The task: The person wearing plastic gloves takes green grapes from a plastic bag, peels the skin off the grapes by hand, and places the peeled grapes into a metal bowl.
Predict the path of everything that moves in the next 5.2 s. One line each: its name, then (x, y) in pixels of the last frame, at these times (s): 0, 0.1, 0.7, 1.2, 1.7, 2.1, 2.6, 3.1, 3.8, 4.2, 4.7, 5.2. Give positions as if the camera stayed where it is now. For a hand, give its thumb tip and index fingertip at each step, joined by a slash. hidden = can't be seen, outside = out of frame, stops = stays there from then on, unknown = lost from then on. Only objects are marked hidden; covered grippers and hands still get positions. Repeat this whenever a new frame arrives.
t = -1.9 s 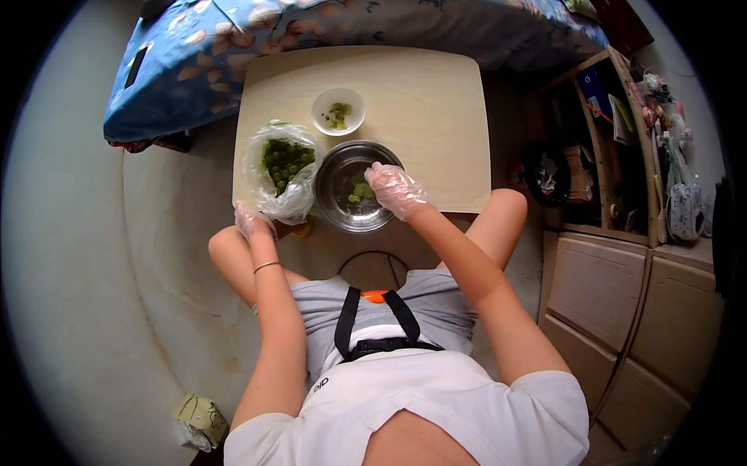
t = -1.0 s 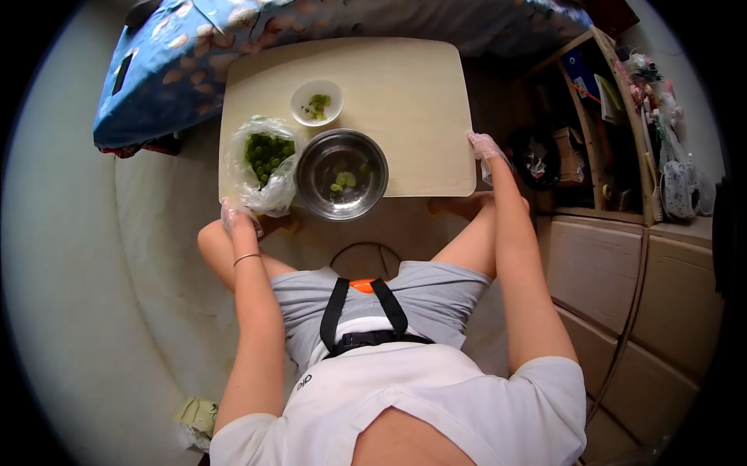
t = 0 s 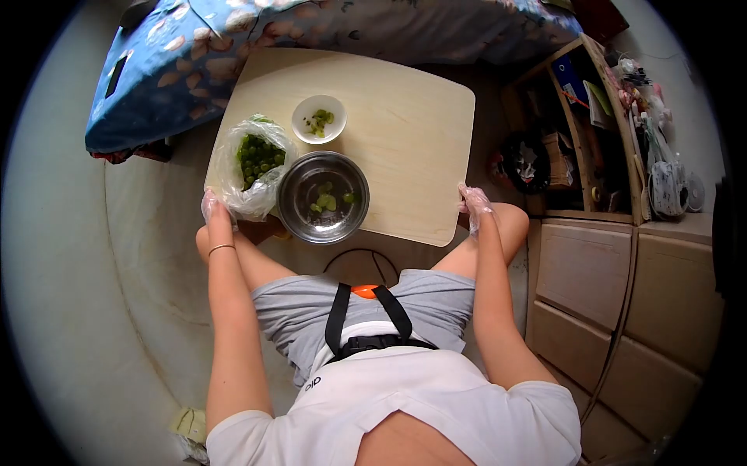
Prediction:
left hand: (209, 186)/(221, 181) (206, 187)/(216, 185) (187, 199)/(170, 195) (261, 235)/(248, 217) (239, 241)/(223, 223) (268, 239)/(271, 231) (257, 202)/(260, 199) (251, 202)/(255, 199) stops
right hand: (460, 181)/(461, 190) (462, 178)/(461, 189) (352, 195)/(345, 191) (349, 201)/(346, 196) (348, 191)/(349, 179) (390, 165)/(383, 160) (467, 133)/(466, 131) (456, 145)/(455, 143) (458, 154)/(456, 151) (456, 153)/(456, 151) (452, 169)/(452, 167) (451, 166)/(451, 164)

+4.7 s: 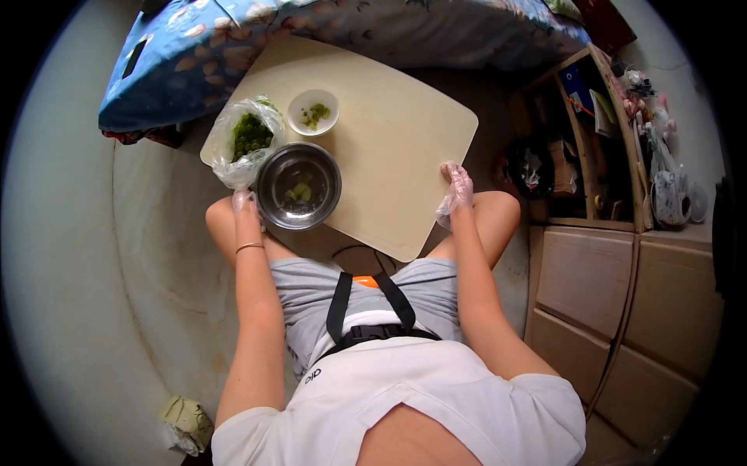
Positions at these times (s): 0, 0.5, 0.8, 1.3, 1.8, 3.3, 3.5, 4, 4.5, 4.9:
metal bowl: (298, 186) (298, 186) (308, 182) (367, 168) (378, 187) stops
small white bowl: (313, 112) (313, 112) (313, 112) (313, 112) (310, 112) (362, 120) stops
plastic bag of green grapes: (247, 140) (247, 140) (247, 140) (247, 140) (247, 140) (280, 134) (297, 133) (315, 137) (308, 138) (308, 138)
left hand: (244, 180)/(252, 183) (244, 185)/(250, 186) (261, 204)/(265, 201) (332, 198)/(328, 186) (305, 131)/(300, 131) (323, 127)/(322, 117) (342, 125)/(344, 109) (341, 166)/(323, 134) (334, 169)/(332, 148) (359, 183)/(362, 181)
right hand: (450, 165)/(450, 163) (449, 162)/(449, 161) (452, 160)/(452, 159) (440, 152)/(440, 148) (402, 170)/(399, 164) (377, 180)/(376, 175) (371, 179)/(371, 171) (357, 169)/(358, 162) (367, 189)/(367, 173) (370, 190)/(366, 172)

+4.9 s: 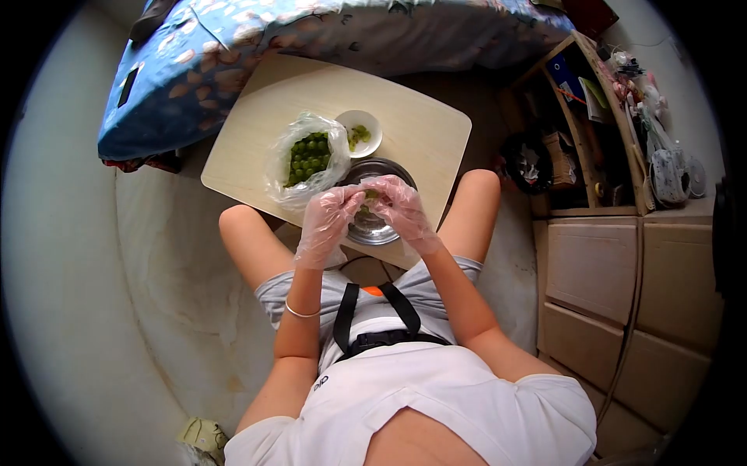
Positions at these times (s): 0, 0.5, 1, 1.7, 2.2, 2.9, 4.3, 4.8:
left hand: (361, 197)/(364, 194) (360, 197)/(358, 191) (349, 192)/(355, 192) (353, 126)/(351, 126) (352, 125)/(350, 122) (361, 195)/(362, 188) (356, 184)/(359, 183) (354, 122)/(351, 122)
right hand: (372, 202)/(367, 185) (367, 203)/(363, 189) (365, 198)/(359, 186) (388, 200)/(381, 185) (384, 194)/(379, 182) (371, 198)/(369, 184) (393, 183)/(383, 177) (392, 195)/(386, 184)

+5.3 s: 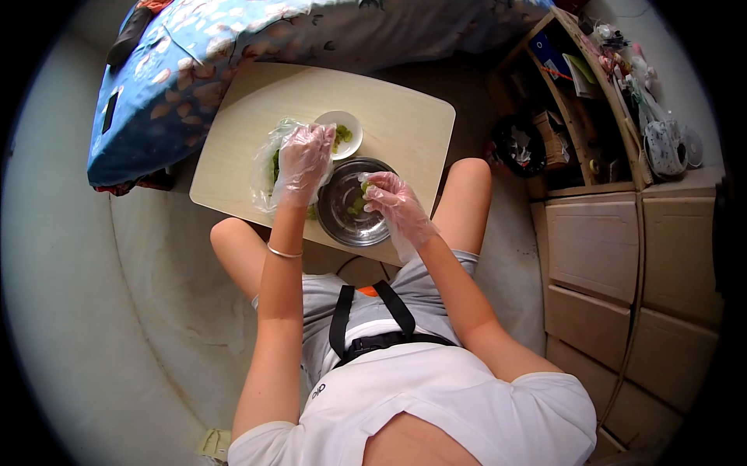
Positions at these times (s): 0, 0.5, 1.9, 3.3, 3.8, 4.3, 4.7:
green grape: (365, 186) (357, 191) (372, 183) (364, 194) (355, 193) (370, 193) (380, 199)
left hand: (331, 132)/(327, 126) (348, 194)/(347, 188) (331, 192)/(339, 189) (354, 199)/(356, 192) (347, 198)/(354, 196) (330, 154)/(330, 154) (336, 128)/(331, 126)
right hand: (370, 189)/(368, 178) (360, 196)/(359, 184) (382, 177)/(371, 172) (362, 201)/(360, 187) (363, 195)/(358, 185) (371, 191)/(363, 183) (378, 199)/(369, 188)

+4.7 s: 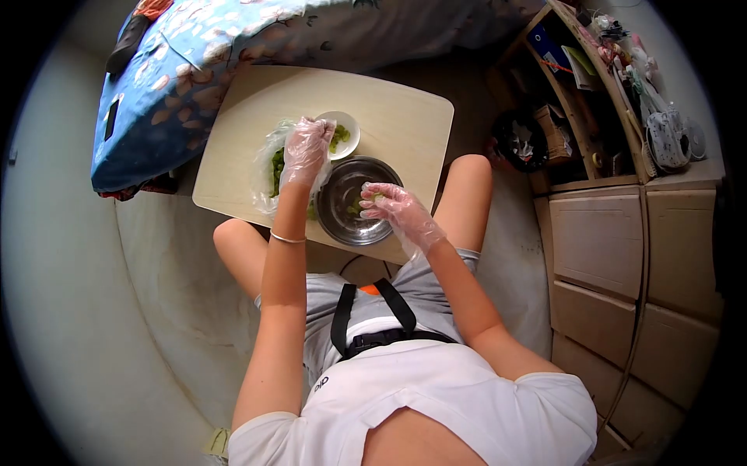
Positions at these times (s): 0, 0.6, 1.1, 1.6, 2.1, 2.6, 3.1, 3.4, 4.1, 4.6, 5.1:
green grape: (378, 198) (351, 202) (350, 205) (353, 203) (352, 204) (349, 204) (348, 207) (349, 205) (350, 198) stops
left hand: (333, 129)/(327, 127) (348, 210)/(346, 198) (350, 208)/(348, 198) (346, 205)/(349, 198) (349, 209)/(353, 206) (340, 206)/(348, 205) (339, 210)/(350, 206) (343, 209)/(352, 204) (339, 200)/(349, 198) stops
right hand: (376, 198)/(367, 188) (356, 205)/(345, 194) (356, 204)/(346, 196) (356, 200)/(352, 196) (353, 205)/(350, 200) (354, 207)/(350, 196) stops

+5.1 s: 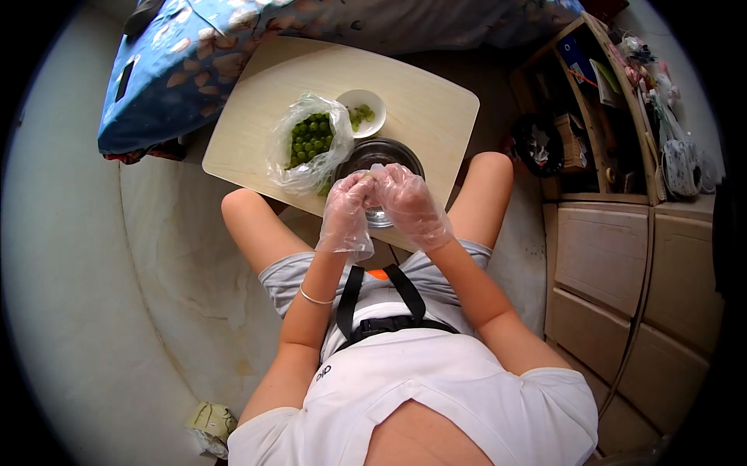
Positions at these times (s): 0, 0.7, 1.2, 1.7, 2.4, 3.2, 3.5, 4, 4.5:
green grape: hidden hidden hidden hidden hidden hidden hidden (349, 166) (366, 181)
left hand: (369, 179)/(376, 178) (367, 179)/(374, 176) (365, 182)/(367, 176) (340, 177)/(341, 177) (336, 172)/(339, 172) (315, 135)/(313, 124) (313, 127)/(317, 120) (339, 170)/(349, 159) (365, 189)/(374, 183)
right hand: (380, 188)/(377, 173) (394, 176)/(387, 171) (410, 151)/(402, 147) (366, 107)/(361, 101) (363, 114)/(357, 110) (401, 136)/(398, 130) (407, 178)/(404, 172) (366, 181)/(361, 163) (375, 195)/(369, 178)

